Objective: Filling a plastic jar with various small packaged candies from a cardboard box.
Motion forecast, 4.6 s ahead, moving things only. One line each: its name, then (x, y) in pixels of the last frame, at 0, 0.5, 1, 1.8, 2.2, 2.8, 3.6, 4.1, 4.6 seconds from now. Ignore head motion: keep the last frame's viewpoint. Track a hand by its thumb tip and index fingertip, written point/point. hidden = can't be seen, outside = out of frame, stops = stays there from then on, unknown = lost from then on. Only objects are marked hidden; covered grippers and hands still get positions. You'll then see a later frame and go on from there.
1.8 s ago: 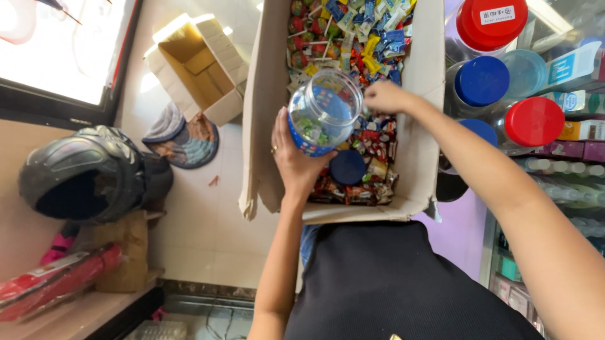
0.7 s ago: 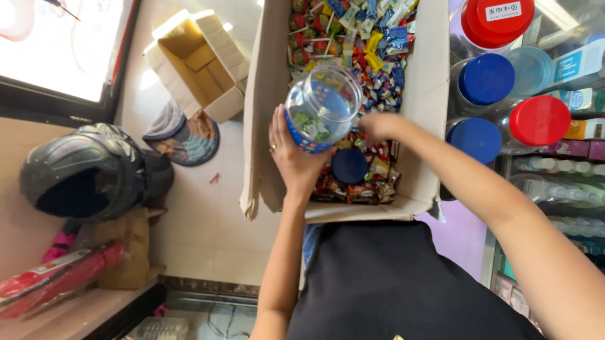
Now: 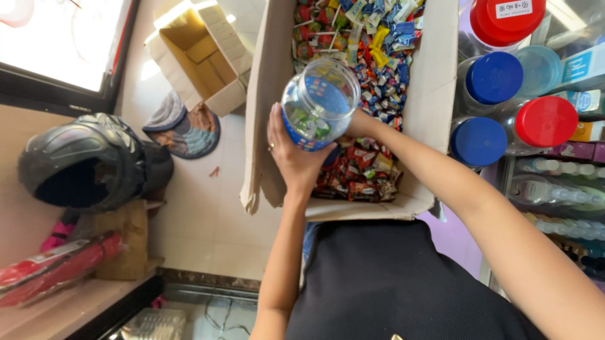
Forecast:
clear plastic jar with blue label: (320, 106) (321, 107) (321, 106) (323, 106) (337, 115) (318, 106) (319, 113) stops
green wrapped candy: hidden hidden hidden (374, 134) (385, 88) hidden hidden hidden hidden
left hand: (332, 144)/(276, 106) (332, 145)/(279, 105) (334, 144)/(278, 104) (334, 145)/(280, 104) (340, 154)/(298, 104) (332, 145)/(275, 108) stops
right hand: (328, 135)/(320, 129) (364, 143)/(365, 133) (363, 174)/(363, 172) (377, 144)/(382, 138) (387, 106)/(381, 99) (375, 68)/(369, 62) (391, 99)/(385, 94) (377, 79)/(374, 82) (371, 91)/(381, 81)

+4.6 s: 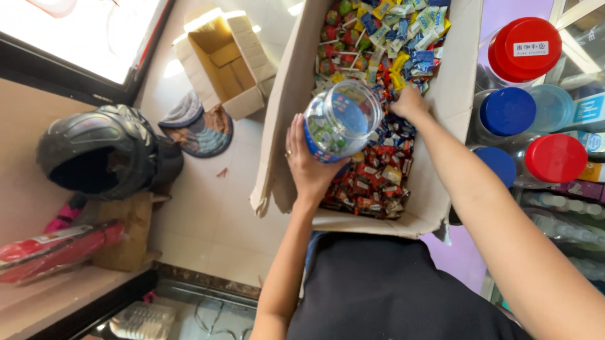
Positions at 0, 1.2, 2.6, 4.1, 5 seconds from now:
clear plastic jar with blue label: (341, 122) (351, 126) (342, 124) (349, 122) (363, 128)
left hand: (347, 157)/(300, 116) (357, 162)/(312, 114) (348, 159)/(301, 117) (356, 154)/(310, 111) (365, 154)/(327, 114)
right hand: (389, 106)/(400, 98) (383, 124)/(350, 99) (416, 68)/(411, 67) (414, 84)/(417, 86) (412, 78)/(408, 75)

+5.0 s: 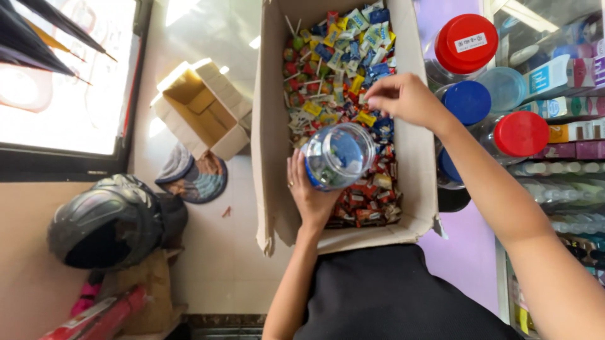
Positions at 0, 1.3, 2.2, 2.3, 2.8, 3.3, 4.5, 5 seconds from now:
clear plastic jar with blue label: (337, 158) (318, 155) (319, 154) (326, 155) (328, 155) (318, 156) (318, 157) (327, 159)
bunch of blue wrapped candies: hidden hidden (369, 101) (370, 115) hidden hidden hidden hidden
left hand: (345, 180)/(301, 153) (335, 173)/(281, 159) (335, 175)/(283, 157) (341, 178)/(290, 154) (343, 180)/(291, 154) (335, 177)/(282, 159) (334, 177)/(280, 159) (346, 181)/(291, 154)
right hand: (370, 104)/(366, 101) (362, 131)/(359, 119) (369, 108)/(367, 99) (371, 125)/(366, 114) (369, 109)/(368, 109) (370, 139)/(367, 139) (346, 121)/(347, 117) (336, 169)/(328, 155)

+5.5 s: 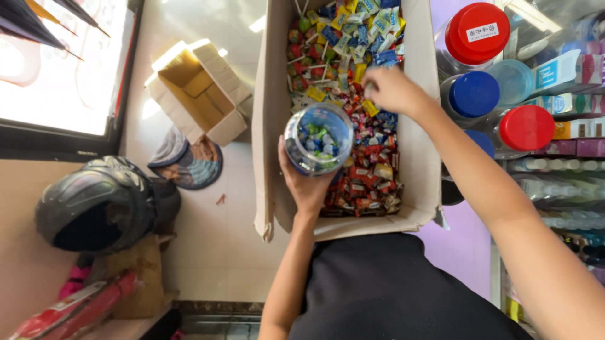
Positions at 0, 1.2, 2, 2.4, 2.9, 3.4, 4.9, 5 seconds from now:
left hand: (338, 162)/(281, 141) (337, 163)/(285, 141) (341, 165)/(290, 138) (339, 164)/(287, 141) (339, 163)/(285, 141) (337, 162)/(285, 140) (340, 163)/(293, 137) (340, 162)/(293, 137)
right hand: (366, 92)/(363, 87) (378, 114)/(375, 98) (353, 115)/(351, 109) (382, 142)/(374, 133) (383, 141)/(379, 134) (382, 138)/(380, 139) (356, 136)/(337, 130) (355, 143)/(328, 123)

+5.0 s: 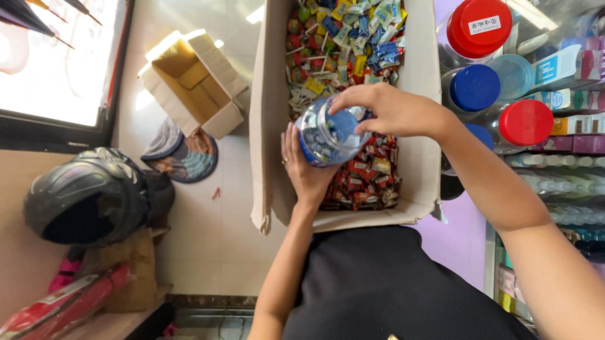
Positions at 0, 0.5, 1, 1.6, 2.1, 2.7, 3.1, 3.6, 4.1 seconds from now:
clear plastic jar with blue label: (330, 132) (333, 130) (325, 129) (315, 131) (315, 130) (324, 128) (335, 130) (316, 127) (312, 127)
bunch of blue and silver wrapped candies: hidden hidden hidden hidden hidden (384, 68) (367, 105) hidden hidden
left hand: (342, 155)/(294, 128) (342, 155)/(293, 128) (338, 153)/(286, 129) (332, 152)/(277, 134) (331, 151)/(276, 133) (338, 153)/(287, 127) (348, 156)/(297, 125) (339, 151)/(279, 127) (332, 147)/(272, 128)
right hand: (359, 134)/(332, 114) (362, 81)/(358, 77) (381, 100)/(373, 97) (367, 98)/(373, 92) (343, 111)/(343, 102) (370, 79)/(375, 63) (378, 88)/(366, 97) (348, 97)/(347, 91) (340, 132)/(329, 118)

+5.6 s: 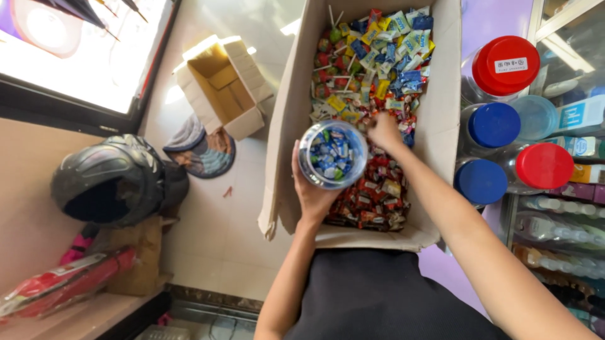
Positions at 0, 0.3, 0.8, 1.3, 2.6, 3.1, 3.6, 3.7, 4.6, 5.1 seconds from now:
clear plastic jar with blue label: (332, 155) (334, 154) (337, 156) (340, 152) (327, 146) (326, 145) (328, 145) (327, 145) (359, 151) (354, 147)
green and white wrapped candy: hidden (373, 105) (338, 172) hidden hidden hidden hidden hidden hidden hidden
left hand: (351, 179)/(294, 146) (352, 179)/(296, 144) (356, 181)/(298, 145) (357, 179)/(305, 141) (347, 167)/(287, 145) (346, 167)/(287, 145) (347, 167)/(290, 146) (346, 167)/(289, 146) (369, 178)/(322, 142) (362, 173)/(315, 143)
right hand: (370, 128)/(369, 126) (396, 100)/(397, 96) (348, 130)/(350, 124) (365, 151)/(341, 132) (346, 153)/(346, 140) (378, 137)/(374, 134) (378, 154)/(375, 146) (376, 151)/(376, 140) (381, 157)/(356, 138) (399, 142)/(391, 138)

